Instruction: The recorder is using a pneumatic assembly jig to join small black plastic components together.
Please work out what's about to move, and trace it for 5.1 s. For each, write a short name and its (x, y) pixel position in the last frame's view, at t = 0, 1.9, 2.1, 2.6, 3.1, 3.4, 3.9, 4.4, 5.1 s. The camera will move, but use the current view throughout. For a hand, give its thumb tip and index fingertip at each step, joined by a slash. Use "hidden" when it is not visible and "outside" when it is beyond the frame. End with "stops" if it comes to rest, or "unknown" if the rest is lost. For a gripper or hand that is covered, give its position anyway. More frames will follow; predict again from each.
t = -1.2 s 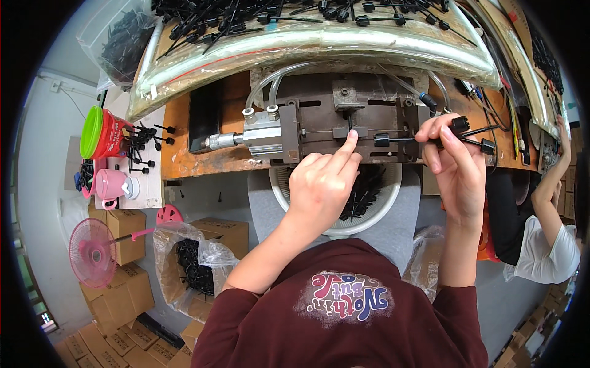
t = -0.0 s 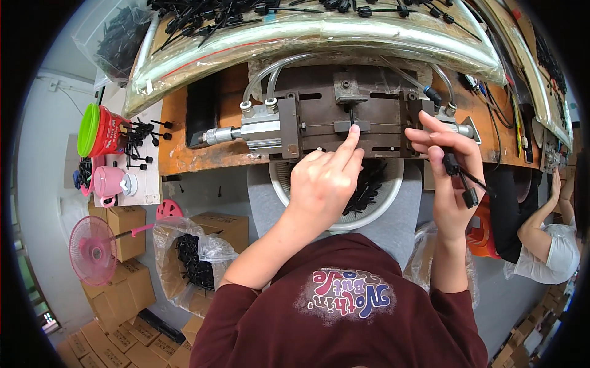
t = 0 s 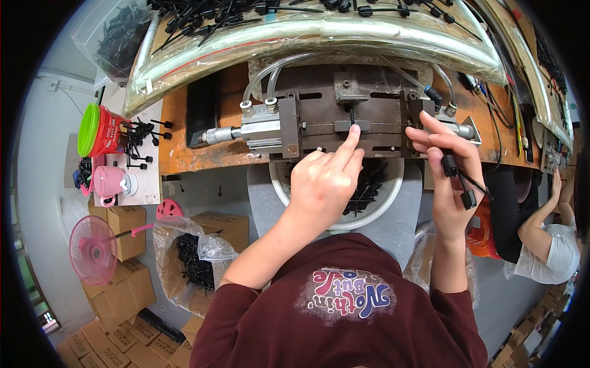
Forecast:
black plastic stem with cap: (463, 175) (354, 140) (351, 127) (353, 120) hidden hidden hidden hidden hidden
black plastic stem with cap: (465, 189) (433, 178) (437, 179) (431, 170) (357, 141) (353, 119) (350, 144) hidden hidden
handful of black plastic parts: hidden hidden hidden hidden hidden hidden hidden (342, 8) outside
left hand: (353, 170)/(355, 155) (362, 188)/(360, 171) (356, 178)/(355, 163) (356, 171)/(355, 155) (350, 226)/(351, 212) (353, 233)/(355, 206) (360, 241)/(362, 214) (357, 244)/(358, 220) (362, 237)/(367, 216)
right hand: (432, 148)/(429, 131) (399, 156)/(388, 142) (403, 156)/(397, 138) (419, 207)/(430, 133) (360, 173)/(365, 164) (360, 168)/(360, 158) outside (359, 3)/outside (361, 5)/outside

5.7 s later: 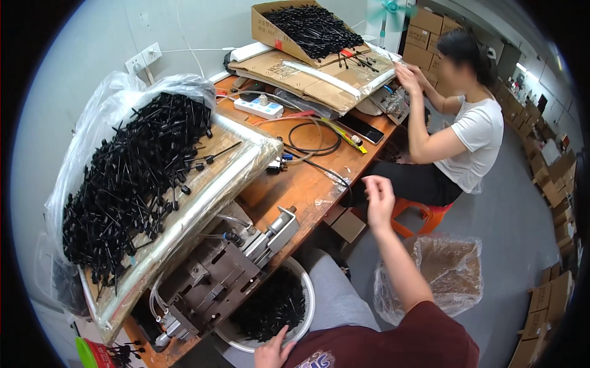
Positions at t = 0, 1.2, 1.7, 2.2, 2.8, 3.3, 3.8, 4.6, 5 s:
black plastic stem with cap: hidden hidden hidden hidden hidden hidden hidden (251, 321) (272, 318)
left hand: (295, 344)/(286, 328) (291, 346)/(284, 335) (290, 348)/(286, 341) (297, 345)/(293, 336) (297, 343)/(292, 336) (291, 344)/(288, 338) (285, 343)/(274, 328) (257, 351)/(247, 343) (284, 339)/(278, 331)
right hand: (367, 185)/(366, 183) (491, 117)/(506, 67) (423, 144)/(410, 117) (299, 294)/(290, 284) (168, 248)/(161, 245) (127, 249)/(127, 247) (133, 238)/(132, 233) (259, 311)/(242, 295) (265, 304)/(253, 310)

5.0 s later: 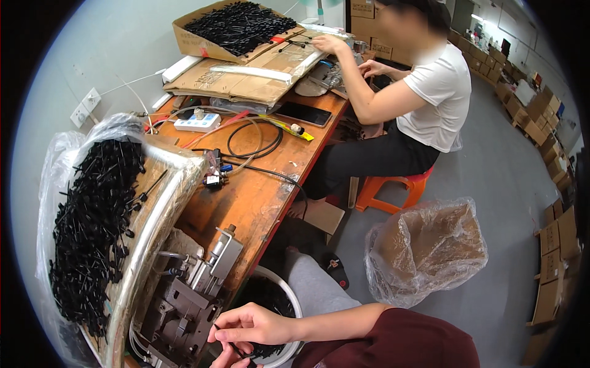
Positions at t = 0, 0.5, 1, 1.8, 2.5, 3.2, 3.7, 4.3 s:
black plastic stem with cap: (234, 347) (235, 352) (234, 357) (226, 361) (197, 348) (188, 322) (186, 319) hidden
left hand: (255, 364)/(242, 359) (254, 364)/(243, 361) (250, 364)/(238, 360) outside/(234, 367) (219, 360)/(207, 354) (220, 343)/(207, 338) (216, 342)/(205, 336) (240, 356)/(228, 349)
right hand: (219, 336)/(213, 341) (217, 337)/(217, 344) (220, 347)/(217, 349) (216, 355)/(212, 357) (223, 355)/(218, 353) (241, 353)/(233, 349) (217, 343)/(207, 340) (112, 270)/(113, 269)

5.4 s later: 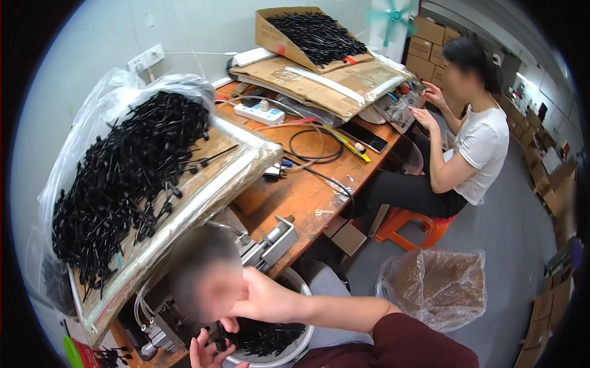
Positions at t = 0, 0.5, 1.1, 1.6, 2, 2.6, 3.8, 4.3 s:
black plastic stem with cap: (219, 335) (255, 333) (251, 337) (246, 349) (244, 362) (247, 352) (239, 331) (240, 326)
left hand: (244, 357)/(201, 338) (261, 355)/(256, 344) (263, 356)/(256, 347) (258, 366)/(251, 359) outside (256, 367)/(251, 362) (265, 363)/(251, 355) (265, 367)/(253, 359)
right hand: (211, 310)/(205, 300) (245, 305)/(239, 314) (243, 319)/(240, 328) (235, 336)/(233, 343) (232, 348)/(231, 356) (232, 331)/(231, 338) (230, 317)/(226, 326) (232, 309)/(228, 317)

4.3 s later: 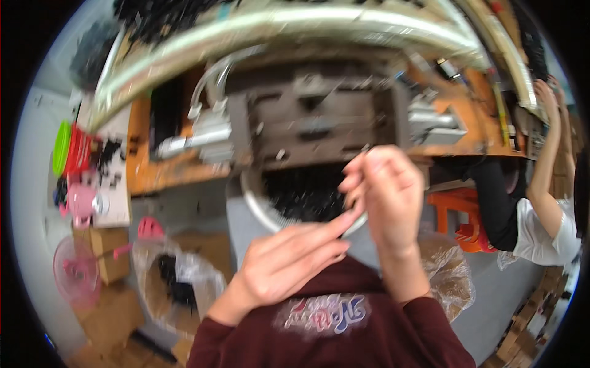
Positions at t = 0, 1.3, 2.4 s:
black plastic stem with cap: (358, 184) (342, 209) (362, 207)
left hand: (334, 253)/(338, 237) (328, 236)/(338, 227) (346, 232)/(363, 221)
right hand: (372, 157)/(352, 162) (362, 166)/(339, 182) (377, 171)/(364, 173)

